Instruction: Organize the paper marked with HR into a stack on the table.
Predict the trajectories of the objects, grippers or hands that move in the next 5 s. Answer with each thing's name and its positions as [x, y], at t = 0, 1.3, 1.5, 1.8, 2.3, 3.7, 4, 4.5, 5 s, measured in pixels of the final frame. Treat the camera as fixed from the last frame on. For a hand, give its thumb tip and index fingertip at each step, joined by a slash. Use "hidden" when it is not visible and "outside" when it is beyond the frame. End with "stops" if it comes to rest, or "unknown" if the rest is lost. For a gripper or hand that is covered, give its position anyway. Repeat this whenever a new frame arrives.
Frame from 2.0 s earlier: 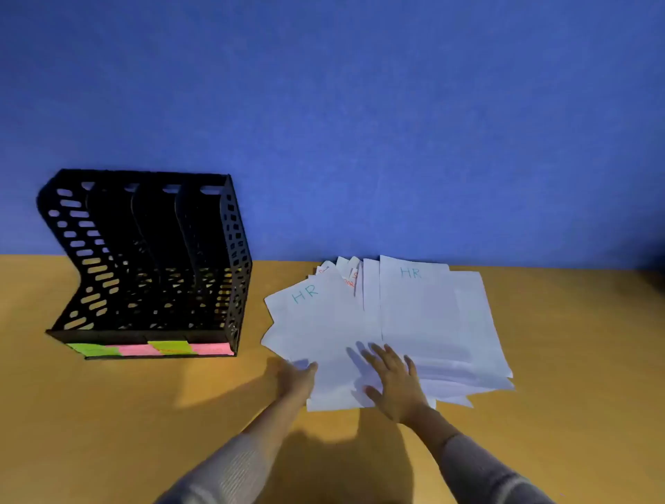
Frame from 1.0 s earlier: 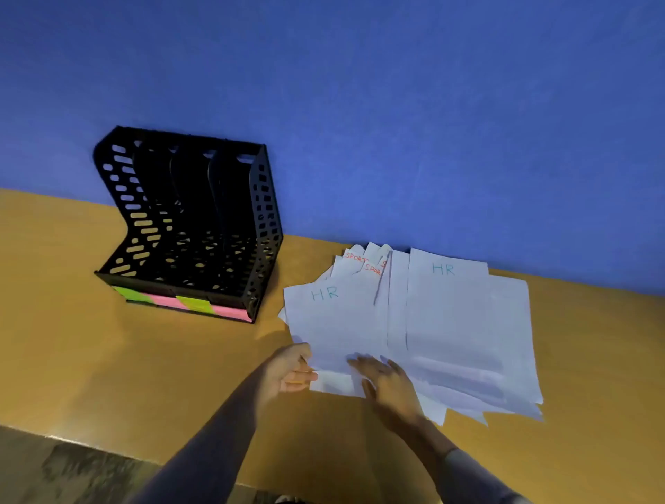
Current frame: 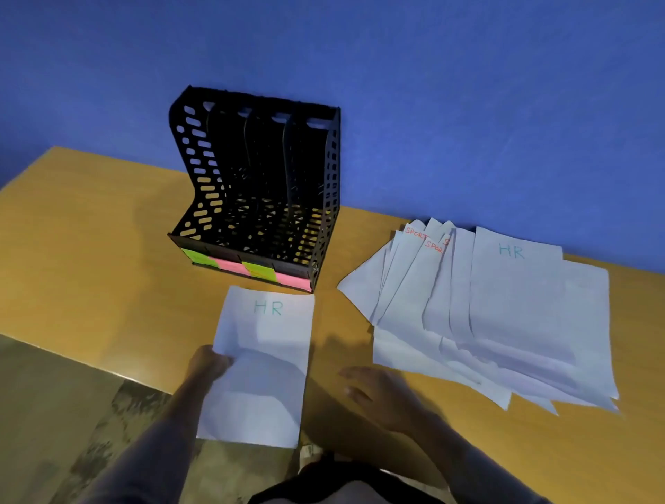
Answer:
white sheet marked HR: [260, 364] [221, 340] [221, 340] [221, 340] [221, 340] [221, 340] hidden hidden hidden
white sheet marked HR: [519, 293] [519, 293] [519, 293] [518, 295] [523, 300] [231, 347] [214, 344] stops
left hand: [236, 360]/[222, 360] [266, 352]/[246, 319] [267, 353]/[247, 319] [267, 354]/[247, 318] [291, 343]/[269, 315] [201, 343]/[199, 341] [183, 346]/[177, 345] [182, 356]/[142, 375] [193, 347]/[153, 356]
right hand: [345, 384]/[338, 367] [425, 325]/[422, 313] [449, 331]/[463, 309] [467, 342]/[462, 329] [472, 345]/[486, 335] [396, 369]/[389, 351] [397, 369]/[392, 352] [413, 359]/[412, 340] [458, 349]/[486, 323]

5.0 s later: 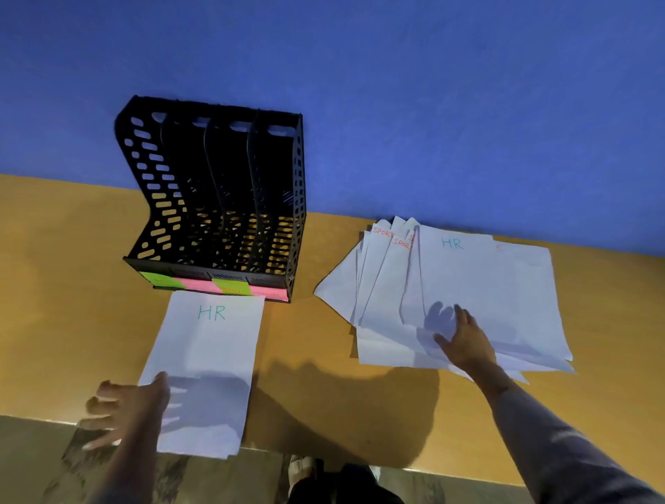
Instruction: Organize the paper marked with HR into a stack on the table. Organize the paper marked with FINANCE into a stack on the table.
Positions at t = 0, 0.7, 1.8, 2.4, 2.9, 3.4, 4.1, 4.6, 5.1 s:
white sheet marked HR: [463, 283] [437, 301] [262, 378] [197, 369] stops
white sheet marked FINANCE: hidden hidden [386, 346] [375, 353] [317, 387] [299, 384] [311, 380] stops
left hand: [166, 377]/[119, 396] [320, 335]/[320, 345] [208, 408]/[212, 408] [139, 399]/[133, 406] [161, 390]/[130, 386] [255, 393]/[249, 372] [297, 401]/[288, 393] [317, 391]/[305, 382] [309, 383]/[303, 369]
right hand: [436, 337]/[458, 309] [419, 354]/[410, 346] [423, 382]/[432, 384] [417, 388]/[420, 393] [365, 424]/[369, 424] [345, 421]/[344, 421] [425, 341]/[431, 327] [414, 338]/[412, 331] [423, 329]/[423, 308]

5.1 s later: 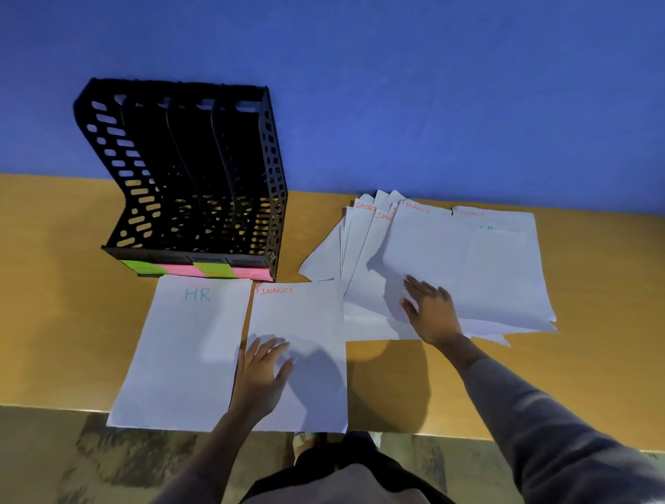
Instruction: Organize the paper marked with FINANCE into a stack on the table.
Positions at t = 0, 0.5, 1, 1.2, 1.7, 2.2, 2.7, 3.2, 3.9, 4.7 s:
white sheet marked FINANCE: [424, 260] [307, 319] [285, 339] [281, 343] [291, 319] stops
white sheet marked SPORTS: [369, 260] [369, 260] [369, 260] [369, 260] [369, 260] [369, 260] [384, 260] [391, 259] [343, 316] [352, 324]
left hand: [293, 357]/[289, 345] [264, 319]/[277, 338] [254, 375]/[239, 365] [283, 396]/[271, 354] [291, 445]/[297, 385] [312, 446]/[313, 395] [312, 373]/[314, 352] [332, 348]/[331, 330] [313, 327]/[314, 314] [322, 331]/[323, 319]
right hand: [405, 299]/[406, 279] [315, 389]/[283, 386] [305, 390]/[296, 391] [312, 386]/[302, 378] [313, 381]/[311, 358] [367, 313]/[360, 302] [375, 322]/[374, 310] [400, 327]/[395, 300] [360, 399]/[347, 383] [419, 324]/[415, 301]

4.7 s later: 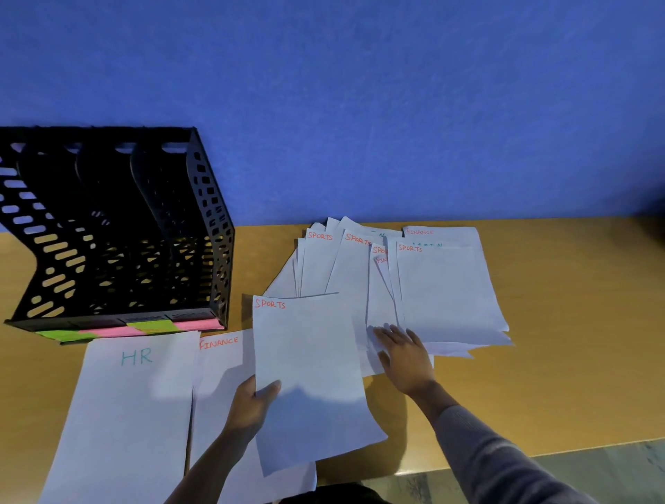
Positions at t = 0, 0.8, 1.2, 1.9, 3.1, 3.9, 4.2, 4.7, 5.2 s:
white sheet marked SPORTS: [445, 291] [445, 291] [446, 295] [318, 375] [304, 369] [303, 369] [298, 372] hidden hidden
white sheet marked SPORTS: [382, 303] [382, 303] [382, 303] [382, 303] [382, 303] [376, 317] [363, 324] [313, 370] [313, 374]
left hand: [281, 382]/[281, 367] [286, 377]/[283, 360] [281, 381]/[279, 358] [288, 369]/[286, 359] [275, 368]/[269, 350] [273, 370]/[268, 356] [271, 361]/[267, 350] [281, 374]/[278, 357] [280, 373]/[275, 350]
right hand: [382, 355]/[376, 331] [405, 333]/[411, 306] [442, 336]/[429, 322] [291, 442]/[280, 424] [350, 355]/[354, 355] [362, 361]/[368, 333] [351, 363]/[330, 339] [292, 437]/[283, 418] [392, 358]/[395, 335]

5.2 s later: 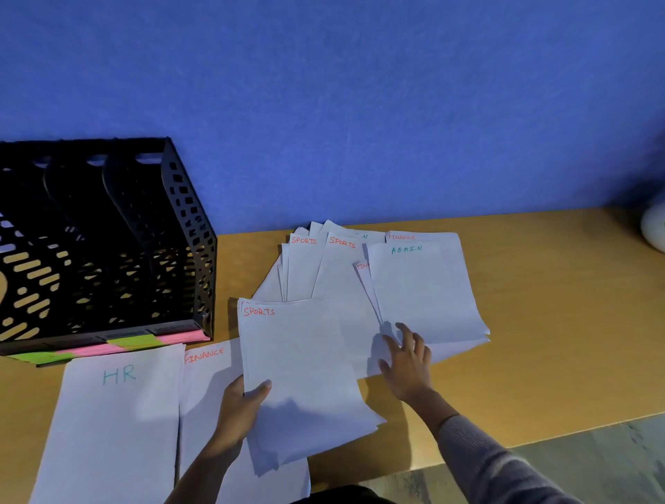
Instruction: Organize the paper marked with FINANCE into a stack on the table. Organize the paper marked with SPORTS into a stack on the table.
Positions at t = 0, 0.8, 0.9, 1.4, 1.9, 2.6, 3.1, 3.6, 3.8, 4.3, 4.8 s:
white sheet marked SPORTS: [301, 379] [352, 393] [352, 392] [346, 390] stops
white sheet marked ADMIN: [423, 291] [430, 301] [432, 310] [436, 373] [412, 390] stops
bunch of sheets marked FINANCE: [425, 237] [425, 237] [425, 237] [425, 237] [425, 237] [444, 272] [522, 244] [489, 251] [394, 296] [303, 383] [267, 418]
left hand: [268, 381]/[262, 358] [310, 421]/[307, 392] [311, 418]/[307, 395] [306, 397]/[283, 376] [317, 412]/[316, 392] [299, 414]/[303, 396] [307, 409]/[310, 390] [299, 401]/[303, 389] [289, 381]/[301, 380] [265, 387]/[260, 375] [208, 442]/[218, 439]
right hand: [380, 358]/[382, 335] [436, 363]/[421, 344] [428, 367]/[418, 350] [413, 462]/[411, 452] [457, 334]/[469, 324] [483, 314]/[485, 317] [562, 295]/[567, 299] [520, 319]/[518, 334] [443, 352]/[444, 365] [336, 453]/[335, 428] [300, 447]/[308, 406]

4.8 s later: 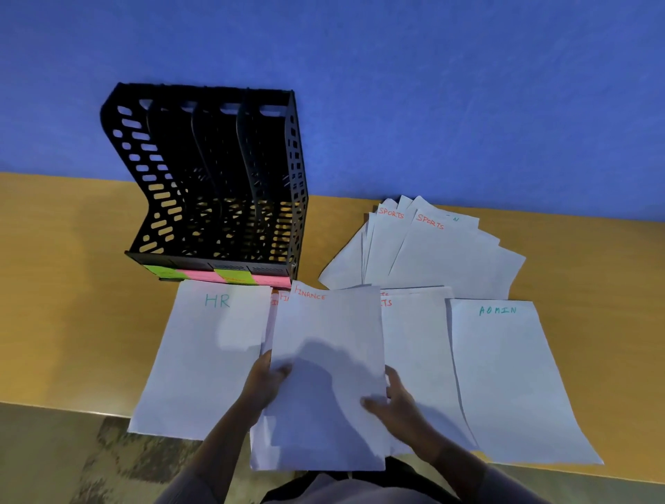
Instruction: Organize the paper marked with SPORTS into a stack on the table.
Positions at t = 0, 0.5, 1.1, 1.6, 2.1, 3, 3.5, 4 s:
bunch of sheets marked FINANCE: [327, 372] [319, 362] [314, 366] stops
pile of mixed labelled sheets: [426, 254] [426, 254] [426, 254] [426, 254] [436, 246] [438, 243] [447, 228] [441, 224]
white sheet marked SPORTS: [386, 245] [386, 245] [386, 245] [386, 245] [386, 245] [391, 244] [395, 233] [389, 224]
left hand: [283, 375]/[293, 376] [299, 360]/[284, 334] [330, 366]/[326, 331] [375, 301]/[370, 273] [377, 277]/[366, 252] [383, 253]/[368, 241] [386, 242]/[375, 231] [379, 207]/[370, 198]
right hand: [364, 404]/[375, 370] [355, 394]/[369, 336] [379, 342]/[397, 316] [469, 287]/[495, 274] [481, 288]/[508, 281] [478, 264]/[485, 265] [497, 246]/[501, 242] [484, 237]/[492, 234]

